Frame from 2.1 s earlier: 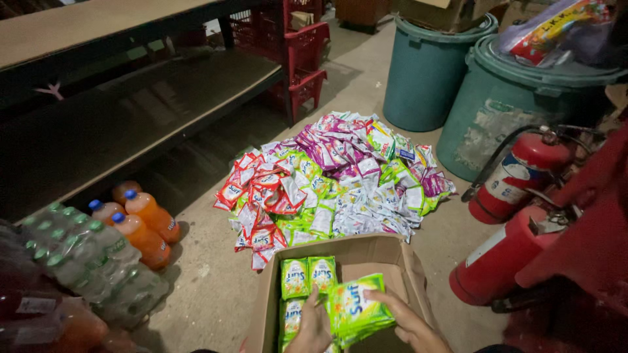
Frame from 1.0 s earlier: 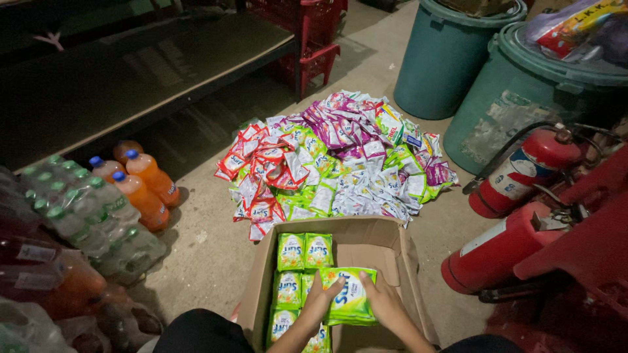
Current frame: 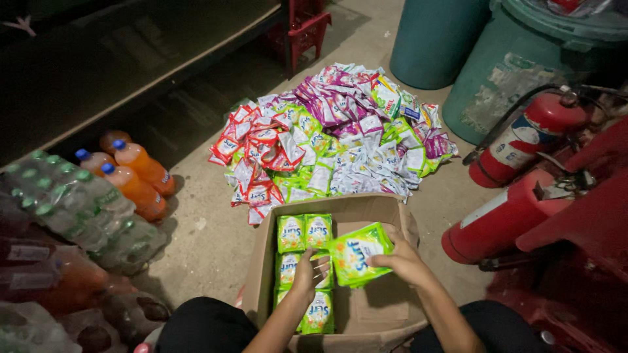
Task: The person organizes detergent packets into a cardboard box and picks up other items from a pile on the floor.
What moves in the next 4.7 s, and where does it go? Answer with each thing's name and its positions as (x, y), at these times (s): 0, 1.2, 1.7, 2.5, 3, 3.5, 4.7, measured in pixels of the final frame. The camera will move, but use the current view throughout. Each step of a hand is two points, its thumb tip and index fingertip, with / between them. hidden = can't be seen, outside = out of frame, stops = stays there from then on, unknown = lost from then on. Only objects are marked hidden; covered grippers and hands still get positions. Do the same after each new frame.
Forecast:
stack of green Surf detergent packets: (360, 255) (335, 272) (336, 270) (332, 267) (330, 258) (349, 278) (337, 266)
left hand: (310, 248)/(319, 250) (339, 266)/(330, 248) (346, 273)/(324, 250) (338, 267)/(324, 247) (343, 273)/(322, 247) (354, 301)/(338, 263) (346, 284)/(326, 250)
right hand: (367, 261)/(367, 231) (349, 263)/(351, 248) (355, 259)/(356, 258) (353, 259)/(356, 242) (357, 259)/(360, 256) (360, 283)/(353, 268) (362, 278)/(354, 260)

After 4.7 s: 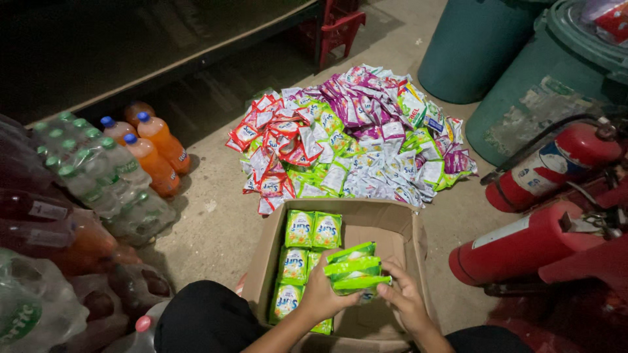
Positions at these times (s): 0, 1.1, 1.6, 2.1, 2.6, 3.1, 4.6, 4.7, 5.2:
stack of green Surf detergent packets: (355, 272) (355, 277) (359, 282) (359, 282) (363, 282) (367, 291) (366, 289) (349, 288) (308, 290)
left hand: (362, 291)/(346, 253) (355, 304)/(347, 260) (356, 308)/(355, 263) (356, 309)/(355, 262) (364, 305)/(362, 260) (368, 310)/(363, 274) (357, 300)/(352, 271) (342, 274)/(331, 263) (300, 259)/(287, 270)
right hand: (380, 288)/(373, 268) (372, 285)/(368, 267) (368, 290)/(366, 272) (367, 288)/(366, 280) (366, 283)/(366, 277) (365, 281)/(364, 276) (368, 281)/(365, 272) (358, 279)/(352, 293) (312, 271)/(300, 276)

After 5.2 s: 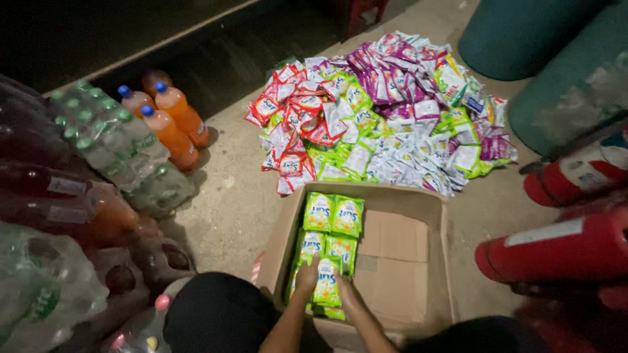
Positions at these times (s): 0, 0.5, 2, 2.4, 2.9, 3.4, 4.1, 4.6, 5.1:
stack of green Surf detergent packets: (327, 282) (315, 256) stops
green Surf twin packet: (357, 159) (357, 159) (357, 159) (357, 159) (360, 165) (364, 169) (369, 251) (376, 301) (372, 297)
left hand: (320, 250)/(306, 259) (311, 235)/(306, 243) (335, 224)/(336, 205) (361, 172)/(361, 168) (352, 170)/(341, 159) (358, 178)/(351, 183) (359, 223)/(375, 228) (342, 260)/(364, 257) (343, 276)/(371, 279)
right hand: (332, 264)/(320, 268) (319, 253)/(327, 250) (341, 221)/(347, 204) (370, 176)/(370, 173) (359, 176)/(362, 181) (364, 170)/(362, 179) (373, 245)/(368, 244) (404, 336)/(410, 314) (407, 301)/(411, 284)

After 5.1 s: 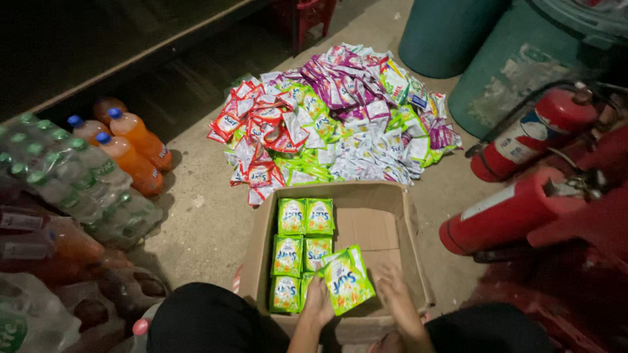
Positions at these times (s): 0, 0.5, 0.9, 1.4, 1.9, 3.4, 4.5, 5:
green Surf twin packet: (346, 279) (333, 213) (364, 171) (370, 176) (380, 171) (426, 214) (399, 265) (399, 265)
long strip of green Surf packets: (308, 174) (308, 174) (312, 173) (322, 184) (314, 173) (382, 258) (358, 279) (357, 277)
left hand: (318, 265)/(344, 263) (332, 203)/(336, 206) (320, 176)/(317, 177) (320, 201)/(324, 187) (308, 190)/(307, 181) (347, 302)/(349, 284) (346, 273)/(336, 257) (346, 269)/(344, 260)
right hand: (378, 276)/(380, 262) (342, 212)/(344, 213) (372, 169)/(381, 168) (378, 178)/(384, 181) (387, 180)/(390, 180) (427, 227)/(422, 214) (361, 276)/(362, 257) (361, 268)/(379, 250)

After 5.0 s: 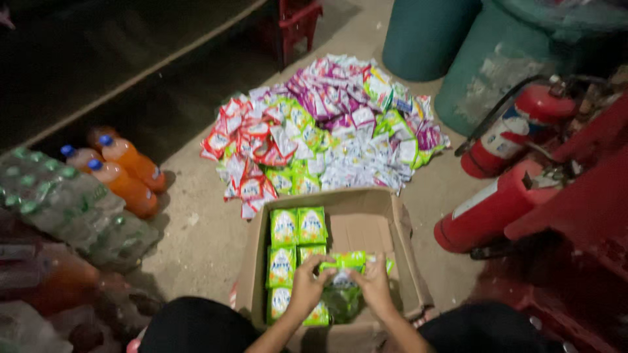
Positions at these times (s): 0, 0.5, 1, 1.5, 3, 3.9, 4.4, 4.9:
long strip of green Surf packets: (343, 279) (340, 280) (340, 272) (342, 259) (336, 264) (339, 257) (348, 260) (332, 273)
left hand: (333, 272)/(330, 263) (331, 271)/(329, 258) (330, 251)/(330, 245) (336, 241)/(332, 235) (330, 248)/(330, 244) (328, 234)/(328, 231) (305, 231)/(307, 227) (342, 250)/(345, 260)
right hand: (348, 270)/(365, 252) (347, 269)/(347, 258) (350, 260)/(347, 246) (350, 235)/(353, 232) (340, 250)/(343, 242) (348, 245)/(347, 242) (367, 242)/(364, 240) (336, 302)/(332, 291)

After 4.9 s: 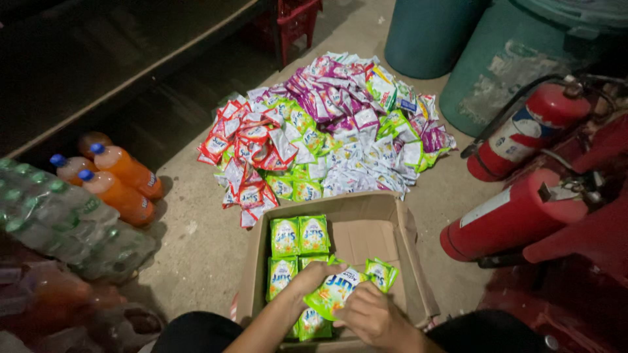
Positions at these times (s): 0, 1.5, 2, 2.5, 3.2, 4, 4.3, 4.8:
long strip of green Surf packets: (336, 291) (348, 274) (343, 274) (350, 278) (343, 290) (332, 266) (333, 271) (352, 267)
left hand: (346, 265)/(349, 275) (346, 275)/(340, 263) (343, 273)/(334, 262) (345, 272)/(338, 263) (336, 259)/(355, 270) (301, 219)/(315, 212) (304, 219)/(312, 214) (342, 268)/(348, 262)
right hand: (342, 326)/(337, 315) (359, 265)/(357, 261) (353, 268)/(351, 264) (359, 273)/(356, 267) (372, 297)/(360, 295) (376, 315)/(367, 311) (367, 324)/(364, 322) (379, 274)/(375, 269)

